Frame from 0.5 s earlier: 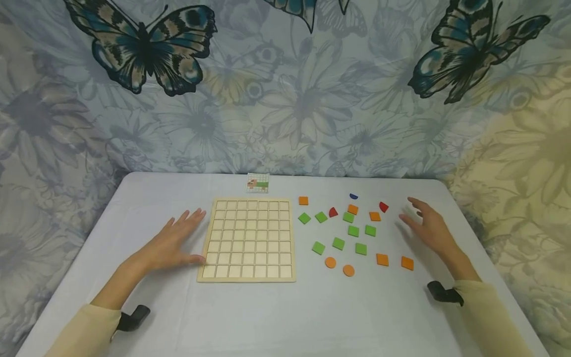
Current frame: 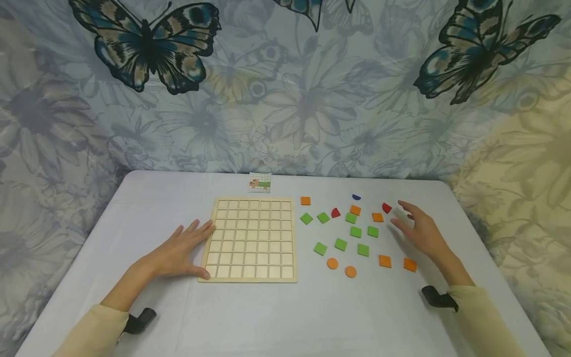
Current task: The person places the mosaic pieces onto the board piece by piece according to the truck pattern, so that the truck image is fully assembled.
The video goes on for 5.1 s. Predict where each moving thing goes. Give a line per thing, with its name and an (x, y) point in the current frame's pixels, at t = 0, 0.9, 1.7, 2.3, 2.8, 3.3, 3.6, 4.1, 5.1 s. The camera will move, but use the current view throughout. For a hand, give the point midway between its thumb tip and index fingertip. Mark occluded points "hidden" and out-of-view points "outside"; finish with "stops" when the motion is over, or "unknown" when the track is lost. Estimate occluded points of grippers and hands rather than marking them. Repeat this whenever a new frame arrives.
green square tile: (320, 249) (320, 249) (320, 249) (320, 249) (320, 249) (320, 249) (320, 249) (321, 250) (305, 242)
right hand: (404, 211) (371, 223) (350, 239) (340, 245) (331, 251) (330, 251) (329, 250) (327, 252) (313, 241)

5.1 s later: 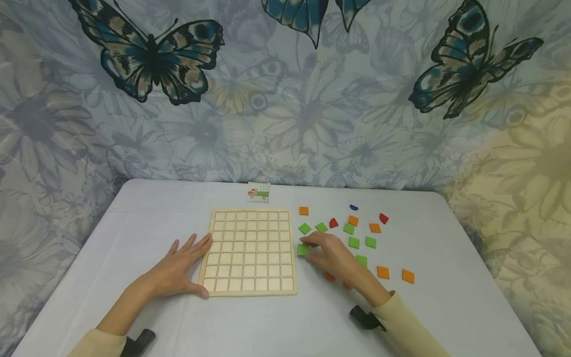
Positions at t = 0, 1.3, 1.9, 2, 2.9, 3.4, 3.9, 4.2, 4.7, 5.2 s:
green square tile: (303, 251) (288, 245) stops
right hand: (311, 250) (294, 246) (293, 246) (293, 246) (299, 244) (311, 244) (325, 246) (334, 250) (353, 252) (364, 259)

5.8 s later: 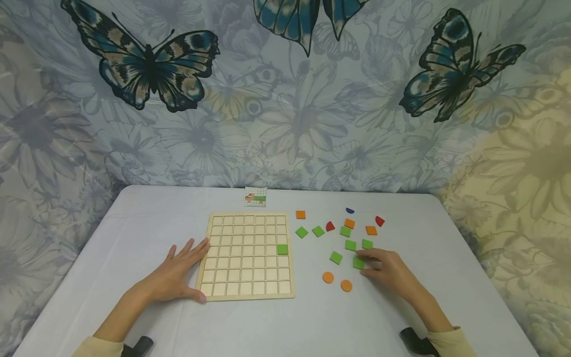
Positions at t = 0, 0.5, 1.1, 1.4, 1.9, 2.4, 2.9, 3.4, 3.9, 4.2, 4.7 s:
green square tile: (359, 263) (358, 263) (350, 257) (339, 254) (328, 252) (318, 255) (307, 255) (293, 258) (286, 262) stops
right hand: (367, 265) (364, 263) (357, 257) (348, 255) (336, 253) (325, 256) (313, 254) (299, 260) (291, 264) stops

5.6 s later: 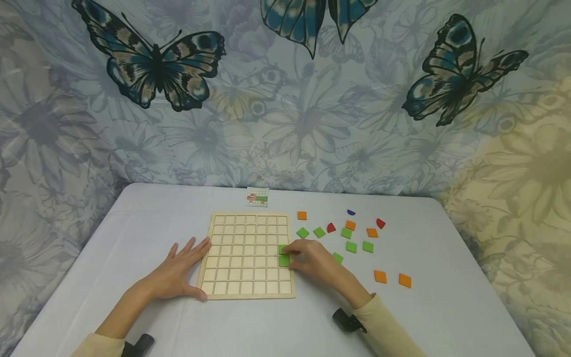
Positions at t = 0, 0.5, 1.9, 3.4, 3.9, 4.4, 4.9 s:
green square tile: (337, 258) hidden (337, 258) (319, 250) (307, 246) (296, 243) (284, 246)
right hand: (293, 261) (308, 258) (343, 261) (326, 250) (314, 248) (303, 245) (291, 246)

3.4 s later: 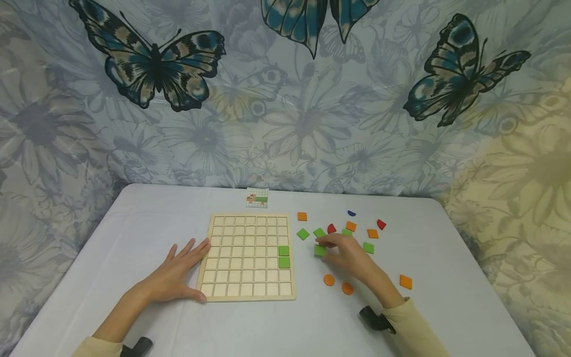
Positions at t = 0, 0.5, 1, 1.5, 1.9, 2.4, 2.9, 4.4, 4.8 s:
green square tile: (319, 251) (308, 248) (297, 244) (284, 248) (279, 250) (275, 251) stops
right hand: (327, 252) (315, 249) (304, 246) (291, 247) (285, 250) (280, 251) (279, 252) (303, 242) (309, 236)

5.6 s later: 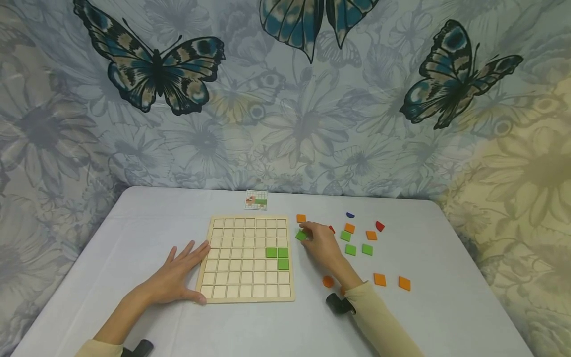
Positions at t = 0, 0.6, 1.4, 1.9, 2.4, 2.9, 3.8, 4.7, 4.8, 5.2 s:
green square tile: (302, 236) (297, 242) (284, 251) (278, 259) (274, 263) stops
right hand: (308, 236) (304, 241) (292, 250) (286, 260) (281, 263) stops

